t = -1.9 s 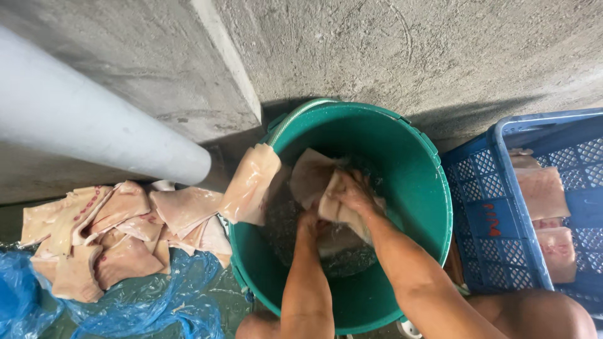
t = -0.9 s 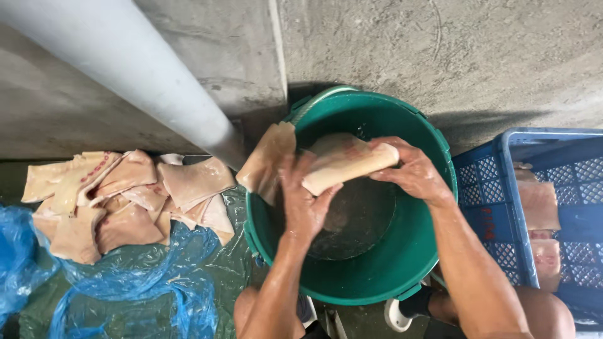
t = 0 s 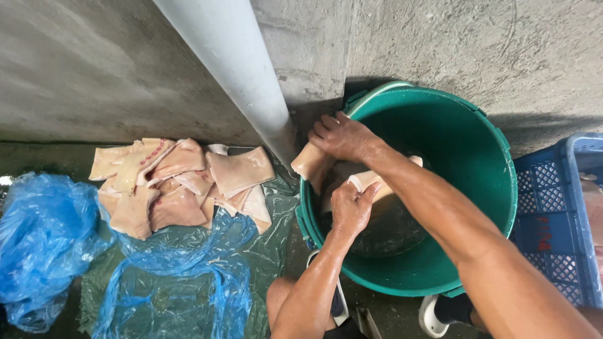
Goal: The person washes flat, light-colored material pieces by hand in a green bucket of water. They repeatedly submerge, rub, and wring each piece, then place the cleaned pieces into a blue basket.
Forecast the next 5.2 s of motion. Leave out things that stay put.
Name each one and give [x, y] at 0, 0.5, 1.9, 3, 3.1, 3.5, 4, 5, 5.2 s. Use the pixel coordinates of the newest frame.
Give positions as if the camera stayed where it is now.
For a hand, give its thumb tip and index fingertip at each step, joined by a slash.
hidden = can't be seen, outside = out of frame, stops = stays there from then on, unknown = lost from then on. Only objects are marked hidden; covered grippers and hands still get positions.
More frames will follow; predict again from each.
pale pork skin piece with red stamp: [379, 186] [376, 177] [402, 213] outside outside outside outside [568, 291] [588, 303]
pale pork skin piece: [316, 160] [347, 133] [388, 182] outside outside outside outside [589, 293] outside
left hand: [376, 188]/[367, 186] [364, 176]/[359, 169] [379, 182]/[384, 179] [562, 222]/[568, 205] outside outside [575, 284]/[572, 274] [570, 285]/[594, 259] outside
right hand: [327, 145]/[316, 134] [406, 130]/[382, 113] [430, 203]/[426, 190] outside outside outside outside [548, 289]/[589, 289] [580, 284]/outside

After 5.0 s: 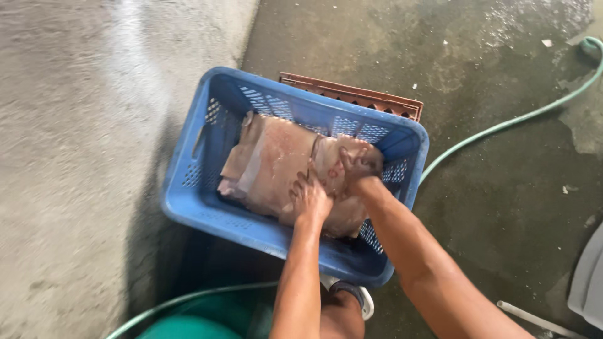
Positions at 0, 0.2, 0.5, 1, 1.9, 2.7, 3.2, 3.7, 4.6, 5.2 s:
pale pork skin piece with red stamp: [339, 184] [347, 192] [326, 189] stops
left hand: [331, 191]/[308, 159] [332, 193]/[289, 157] [263, 260]/[193, 239] outside outside outside outside outside outside outside
right hand: [337, 191]/[343, 149] [330, 186]/[326, 143] [267, 250]/[247, 195] outside [225, 318]/[231, 298] [200, 329]/[199, 324] outside outside outside outside

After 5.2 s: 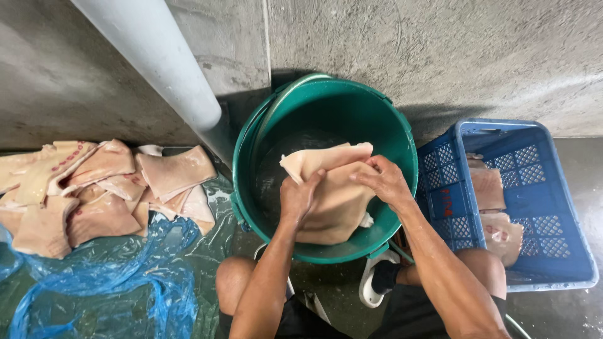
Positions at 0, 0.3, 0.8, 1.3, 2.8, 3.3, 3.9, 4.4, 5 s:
long pale pork skin strip: [332, 191] [334, 199] [330, 198] [360, 181] [330, 181] [331, 184] [337, 171] [354, 190] [357, 188]
left hand: [323, 173]/[314, 172] [328, 178]/[316, 177] [326, 180]/[313, 184] [305, 174]/[331, 170] [340, 190]/[326, 163] [331, 190]/[321, 160] [324, 178]/[322, 167] [294, 167]/[294, 162] [265, 161]/[264, 156]
right hand: [351, 175]/[361, 171] [354, 197]/[360, 181] [332, 249]/[336, 241] [405, 163]/[411, 152] [335, 218]/[334, 177] [338, 212]/[336, 180] [334, 187]/[334, 170] [419, 206]/[408, 177] [464, 182]/[468, 170]

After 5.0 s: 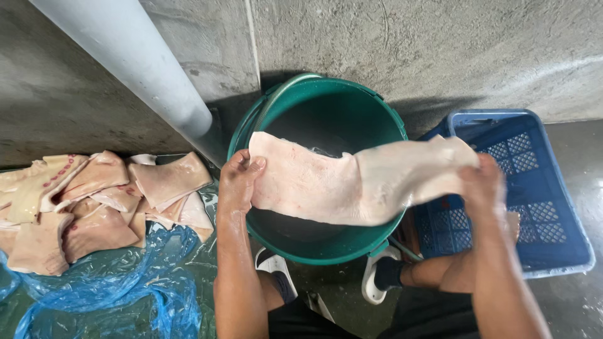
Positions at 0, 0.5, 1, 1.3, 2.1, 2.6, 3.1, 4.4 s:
long pale pork skin strip: [356, 184] [286, 188] [308, 156] [311, 167] [319, 183] [319, 196] [315, 189] [312, 186]
left hand: [263, 161]/[261, 156] [258, 160]/[257, 157] [267, 163]/[256, 161] [294, 149]/[307, 147] [309, 173]/[302, 170] [316, 187]/[318, 194] [293, 176]/[307, 180] [315, 197]/[306, 196]
right hand: [463, 172]/[466, 159] [307, 184]/[308, 178] [342, 128]/[346, 134] [327, 151]/[332, 153] [330, 159]/[335, 166] [334, 171]/[344, 169] [324, 176]/[326, 175] [326, 173]/[333, 168]

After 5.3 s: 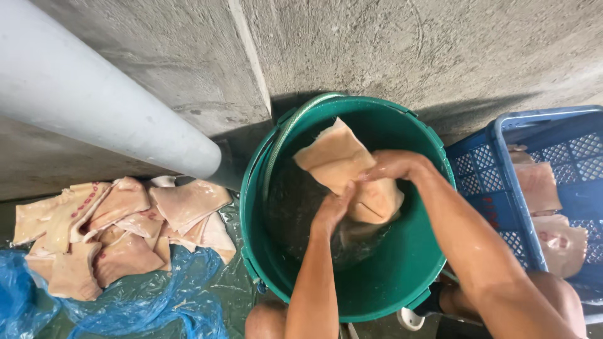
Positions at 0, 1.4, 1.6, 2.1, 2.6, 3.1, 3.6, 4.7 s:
long pale pork skin strip: [351, 171] [255, 165] [268, 179] [257, 178] stops
wide ragged pork skin piece: hidden hidden hidden hidden hidden [340, 188] [357, 178] [331, 217]
left hand: [351, 185]/[348, 188] [241, 217]/[236, 212] [237, 207]/[231, 207] [299, 190]/[284, 162] [320, 206]/[310, 168] [318, 198]/[307, 173] [317, 190]/[291, 181] [322, 205]/[326, 195]
right hand: [360, 180]/[359, 174] [255, 130]/[247, 115] [248, 130]/[247, 121] [303, 149]/[304, 139] [347, 214]/[356, 214] [342, 176]/[339, 177] [398, 181]/[391, 154] [352, 231]/[351, 185]

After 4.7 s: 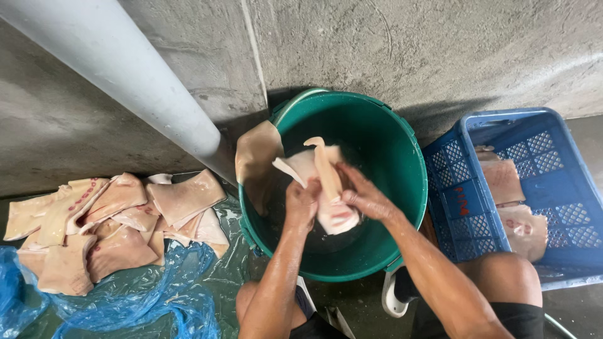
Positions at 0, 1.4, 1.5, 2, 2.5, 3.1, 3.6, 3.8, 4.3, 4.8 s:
wide ragged pork skin piece: [323, 186] [344, 176] [355, 169] [375, 187] [332, 193] [343, 213] [343, 234] [344, 234] [347, 232] [342, 224]
left hand: [315, 175]/[318, 169] [309, 203]/[309, 193] [305, 200]/[308, 197] [349, 203]/[325, 161] [315, 175]/[315, 175] [327, 189]/[320, 179] [332, 203]/[331, 189] [319, 201]/[326, 181] [302, 197]/[325, 180] [344, 195]/[334, 179]
right hand: [341, 192]/[339, 160] [410, 130]/[406, 126] [440, 123]/[435, 118] [409, 163]/[389, 158] [358, 213]/[352, 166] [392, 233]/[365, 213] [381, 241]/[364, 229] [384, 240]/[366, 220] [385, 241]/[371, 223] [355, 238]/[354, 207]

